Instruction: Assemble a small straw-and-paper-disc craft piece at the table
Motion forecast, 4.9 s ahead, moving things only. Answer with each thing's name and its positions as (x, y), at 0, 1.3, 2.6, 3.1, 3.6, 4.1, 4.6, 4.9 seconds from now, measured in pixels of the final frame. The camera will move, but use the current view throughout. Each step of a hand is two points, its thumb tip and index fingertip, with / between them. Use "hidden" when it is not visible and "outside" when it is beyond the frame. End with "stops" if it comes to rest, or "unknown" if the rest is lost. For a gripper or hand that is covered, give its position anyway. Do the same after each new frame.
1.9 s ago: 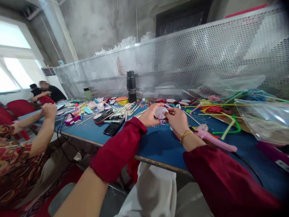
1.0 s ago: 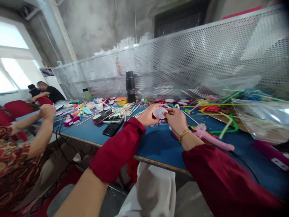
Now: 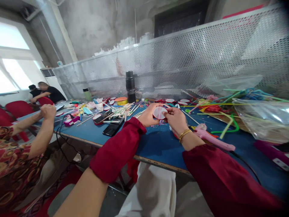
left hand: (158, 120)/(164, 106) (162, 117)/(161, 116) (161, 115)/(159, 119) (164, 119)/(163, 114) (157, 111)/(158, 109) (157, 110)/(157, 111) (151, 111)/(151, 113) (153, 113)/(148, 118)

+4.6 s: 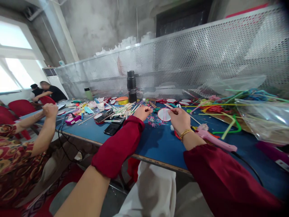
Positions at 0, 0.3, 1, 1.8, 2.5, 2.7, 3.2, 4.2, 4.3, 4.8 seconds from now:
white paper disc with red rim: (164, 115) (163, 117) (163, 118) (158, 132) (158, 132) (158, 132) (158, 132) (157, 132) (158, 129) (157, 117)
left hand: (152, 111)/(152, 113) (154, 113)/(149, 117) (156, 118)/(156, 119) (156, 112)/(155, 111) (162, 117)/(160, 111) (162, 116)/(159, 110) (158, 115)/(156, 111) (154, 128)/(155, 127) (155, 124)/(155, 124) (158, 111)/(157, 112)
right hand: (168, 111)/(169, 112) (167, 113)/(167, 114) (167, 115)/(167, 115) (158, 115)/(159, 117) (160, 114)/(161, 117) (160, 114)/(162, 116) (157, 118)/(157, 118) (160, 117)/(160, 121) (160, 118)/(160, 122) (161, 114)/(161, 116)

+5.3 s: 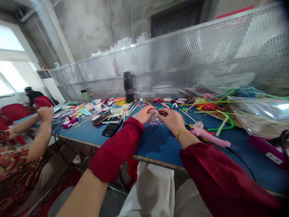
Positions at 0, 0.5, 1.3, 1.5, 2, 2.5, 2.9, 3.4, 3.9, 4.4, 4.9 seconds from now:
white paper disc with red rim: (154, 116) (153, 117) (150, 111) (146, 110) (144, 109) (146, 108) (152, 112) (157, 111) (159, 111) (158, 112) (156, 113)
left hand: (155, 112)/(155, 111) (155, 114)/(159, 111) (147, 107)/(150, 105) (142, 106)/(144, 103) (141, 105)/(142, 102) (142, 103)/(143, 101) (151, 106)/(152, 104) (161, 120)/(159, 104) (159, 118)/(161, 106) (158, 113)/(159, 111) (155, 109)/(158, 107)
right hand: (156, 114)/(157, 111) (155, 116)/(157, 113) (152, 113)/(154, 115) (148, 118)/(151, 116) (147, 120)/(148, 117) (153, 115)/(155, 113) (154, 111)/(156, 113) (158, 111)/(163, 112) (159, 112)/(164, 112) (162, 108)/(163, 112) (158, 106)/(163, 113)

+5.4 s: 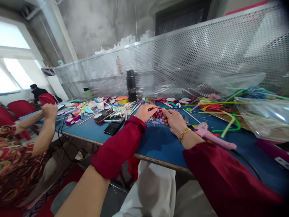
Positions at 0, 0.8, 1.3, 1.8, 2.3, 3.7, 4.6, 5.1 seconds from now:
left hand: (157, 109)/(158, 108) (156, 109)/(159, 108) (156, 108)/(158, 108) (156, 108)/(159, 107) (157, 112)/(161, 106) (159, 118)/(160, 104) (157, 111)/(156, 98) (158, 110)/(157, 107)

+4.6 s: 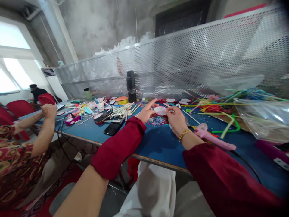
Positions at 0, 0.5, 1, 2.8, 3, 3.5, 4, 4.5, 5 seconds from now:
white paper disc with red rim: (160, 111) (158, 113) (157, 114) (161, 113) (161, 112) (161, 113) (161, 113) (157, 117) (157, 117)
left hand: (157, 112)/(156, 99) (158, 110)/(157, 108) (156, 109)/(156, 108) (162, 123)/(163, 109) (164, 121)/(162, 107) (162, 121)/(162, 108) (164, 119)/(162, 107) (158, 109)/(158, 110) (157, 110)/(158, 111)
right hand: (164, 110)/(167, 110) (160, 112)/(164, 113) (159, 114)/(161, 114) (165, 111)/(165, 110) (164, 111)/(166, 110) (164, 111)/(165, 110) (164, 110)/(165, 110) (159, 114)/(160, 114) (159, 114)/(160, 116)

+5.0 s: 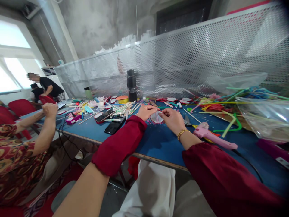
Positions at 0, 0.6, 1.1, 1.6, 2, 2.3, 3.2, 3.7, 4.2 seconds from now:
left hand: (157, 109)/(159, 110) (156, 107)/(158, 109) (160, 111)/(158, 111) (164, 121)/(161, 115) (163, 123)/(162, 111) (163, 124)/(164, 108) (161, 125)/(163, 105) (165, 120)/(163, 110) (162, 111)/(161, 116)
right hand: (159, 113)/(161, 115) (160, 113)/(161, 114) (159, 114)/(161, 116) (161, 111)/(162, 113) (162, 112)/(163, 113) (162, 112)/(163, 112) (163, 112)/(165, 111) (164, 110)/(165, 111) (164, 105)/(164, 112)

